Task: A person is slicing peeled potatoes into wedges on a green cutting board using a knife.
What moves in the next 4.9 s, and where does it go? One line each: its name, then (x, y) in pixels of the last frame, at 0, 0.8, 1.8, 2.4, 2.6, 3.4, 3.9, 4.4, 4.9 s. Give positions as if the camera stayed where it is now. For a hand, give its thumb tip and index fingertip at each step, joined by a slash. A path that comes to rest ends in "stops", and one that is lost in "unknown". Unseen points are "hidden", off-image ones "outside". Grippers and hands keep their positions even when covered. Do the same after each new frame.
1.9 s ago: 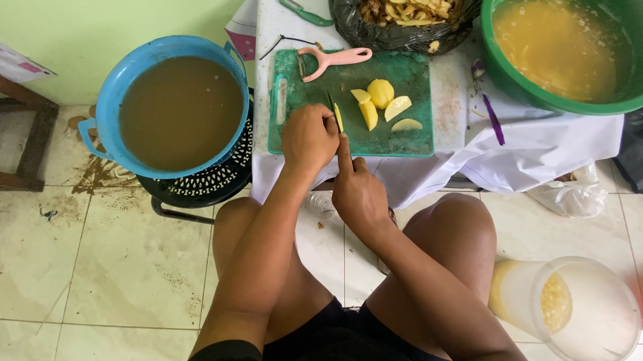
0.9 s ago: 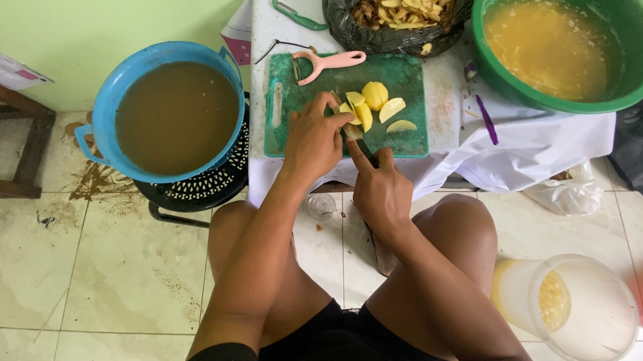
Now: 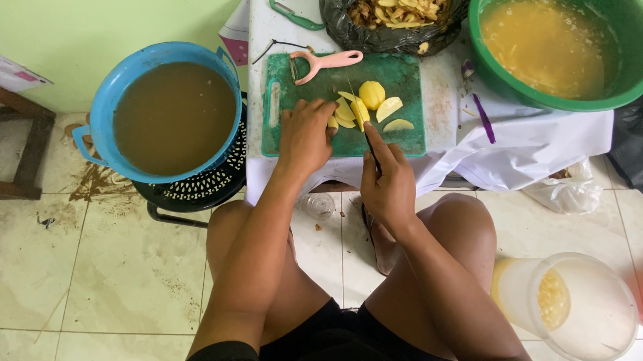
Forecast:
black-handled kitchen knife: (367, 134) (358, 142) (355, 150) (355, 151) (357, 150) (352, 149) (351, 146) (337, 145) (329, 142)
small peeled potato piece: (333, 122) (333, 124) (329, 123) (325, 120) (325, 118) (303, 114) (308, 120) (312, 125) (317, 131)
left hand: (333, 130)/(337, 108) (327, 125)/(326, 123) (324, 129)/(336, 108) (325, 127)/(329, 116) (322, 126)/(327, 111) (302, 110)/(307, 109) (320, 118)/(313, 111) (316, 127)/(318, 129) (312, 126)/(313, 130)
right hand: (373, 155)/(367, 124) (371, 164)/(361, 140) (371, 171)/(359, 147) (368, 171)/(358, 148) (373, 167)/(361, 144) (370, 169)/(358, 145) (363, 171)/(358, 145) (346, 176)/(343, 144) (339, 178)/(333, 142)

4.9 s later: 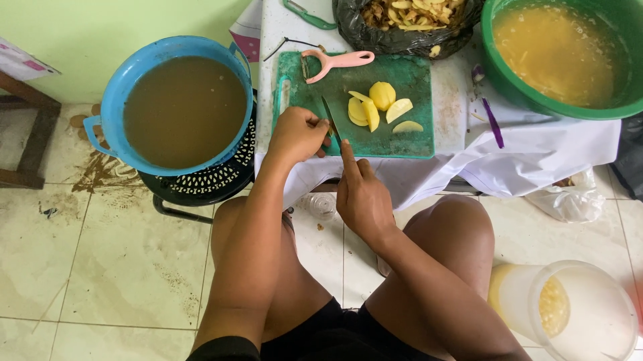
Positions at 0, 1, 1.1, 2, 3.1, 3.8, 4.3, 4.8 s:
black-handled kitchen knife: (340, 141) (339, 142) (343, 139) (415, 116) (423, 118) (365, 146) (357, 138) (350, 136)
small peeled potato piece: (328, 130) (329, 127) (331, 126) (352, 95) (356, 88) (350, 91) hidden hidden
thick peeled potato wedge: (372, 115) (372, 115) (372, 115) (372, 115) (377, 119) (307, 97) (331, 116) (337, 112)
left hand: (324, 124)/(324, 129) (319, 126)/(324, 125) (321, 125)/(325, 124) (347, 101)/(352, 94) (371, 119)/(379, 113) (309, 98)/(301, 100) (346, 121)/(325, 115) (336, 119)/(334, 115)
right hand: (349, 177)/(344, 141) (355, 180)/(341, 144) (358, 176)/(345, 141) (419, 149)/(423, 115) (427, 149)/(431, 115) (380, 169)/(370, 145) (365, 169)/(363, 137) (357, 174)/(353, 138)

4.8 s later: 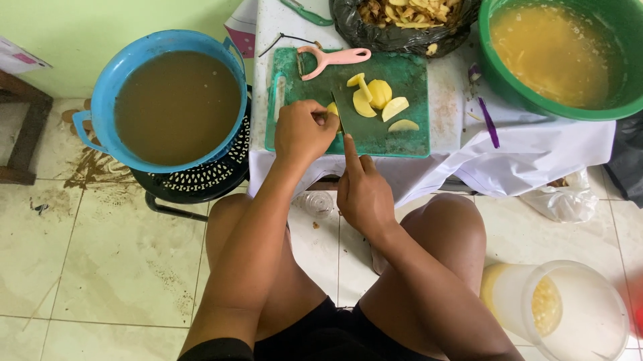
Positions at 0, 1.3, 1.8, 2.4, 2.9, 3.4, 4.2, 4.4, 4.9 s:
black-handled kitchen knife: (345, 134) (342, 131) (342, 140) (341, 136) (363, 133) (369, 140) (355, 134) (344, 134) (342, 138)
left hand: (331, 118)/(328, 113) (327, 119)/(330, 120) (325, 119)/(328, 118) (326, 118)/(329, 119) (328, 120)/(330, 115) (342, 118)/(353, 108) (325, 116)/(326, 115) (325, 117)/(325, 118) (326, 113)/(325, 122)
right hand: (351, 174)/(347, 137) (347, 178)/(346, 137) (345, 189)/(345, 147) (345, 181)/(344, 139) (373, 174)/(366, 139) (376, 176)/(365, 140) (358, 176)/(357, 137) (349, 180)/(346, 139) (346, 185)/(344, 144)

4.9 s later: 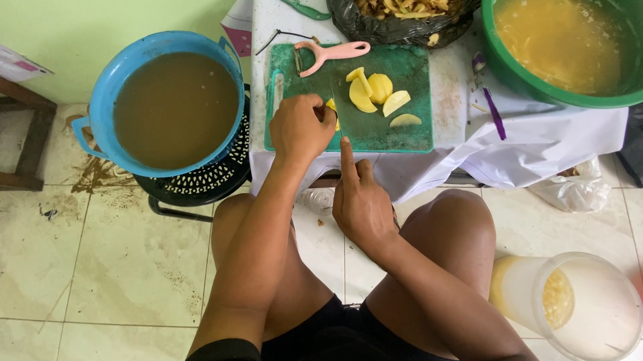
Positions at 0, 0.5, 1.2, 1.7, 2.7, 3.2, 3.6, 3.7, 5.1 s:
black-handled kitchen knife: (343, 135) (342, 136) (340, 130) (341, 137) (341, 134) (348, 146) (363, 142) (367, 138) (367, 133)
left hand: (326, 110)/(325, 119) (325, 111)/(324, 123) (325, 112)/(324, 124) (324, 113)/(324, 126) (325, 113)/(326, 122) (332, 110)/(328, 116) (332, 110)/(328, 113) (332, 110)/(329, 106) (325, 82)/(325, 96)
right hand: (348, 183)/(345, 142) (347, 183)/(344, 141) (345, 179)/(343, 136) (346, 188)/(345, 144) (346, 184)/(345, 139) (360, 194)/(353, 151) (377, 186)/(368, 148) (383, 177)/(371, 142) (373, 175)/(368, 137)

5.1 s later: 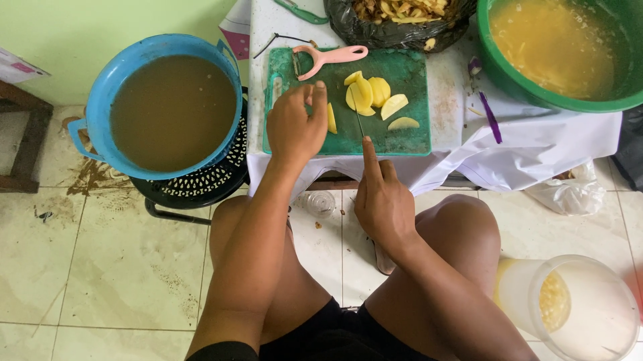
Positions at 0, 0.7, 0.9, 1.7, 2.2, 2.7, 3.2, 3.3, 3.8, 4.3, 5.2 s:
black-handled kitchen knife: (364, 135) (339, 141) (339, 141) (337, 139) (334, 133) (335, 136) (348, 152) (353, 154) (371, 141) (367, 141) (339, 140)
left hand: (322, 85)/(322, 99) (322, 115)/(324, 116) (324, 115)/(325, 117) (323, 116)/(323, 119) (321, 118)/(324, 117) (325, 124)/(324, 109) (325, 122)/(322, 109) (325, 122)/(322, 109) (320, 121)/(340, 99) (323, 124)/(350, 95) (320, 117)/(324, 113)
right hand: (370, 178)/(365, 139) (347, 187)/(342, 147) (346, 189)/(341, 147) (343, 190)/(341, 146) (339, 183)/(338, 136) (344, 187)/(339, 140) (367, 195)/(354, 159) (371, 191)/(358, 158) (385, 177)/(371, 145) (382, 176)/(365, 146) (353, 183)/(344, 145)

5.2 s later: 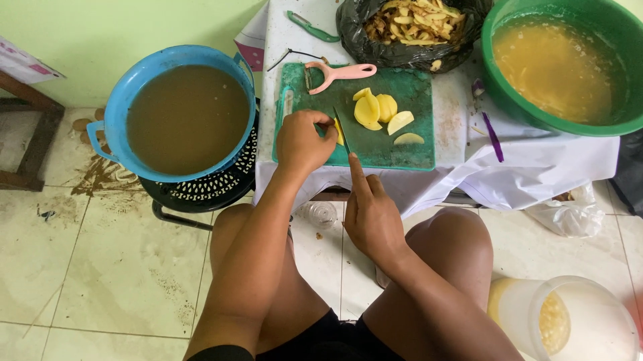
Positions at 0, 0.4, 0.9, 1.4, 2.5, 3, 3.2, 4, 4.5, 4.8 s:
black-handled kitchen knife: (349, 151) (347, 153) (344, 153) (342, 150) (358, 162) (369, 147) (373, 147) (351, 160) (341, 156) (338, 159)
thin potato slice: hidden hidden hidden hidden (342, 127) (352, 121) (356, 130) (351, 126) stops
left hand: (331, 129)/(334, 126) (332, 133)/(334, 128) (332, 133)/(333, 127) (330, 133)/(332, 125) (337, 132)/(334, 120) (337, 129)/(333, 120) (328, 127)/(331, 119) (313, 127)/(330, 122) (323, 128)/(322, 128) (320, 129)/(320, 128)
right hand: (360, 194)/(352, 157) (356, 197)/(350, 158) (350, 205)/(349, 158) (347, 200)/(346, 154) (374, 201)/(362, 164) (380, 186)/(372, 151) (383, 185)/(376, 149) (364, 193)/(353, 161) (352, 200)/(344, 161) (347, 203)/(340, 161)

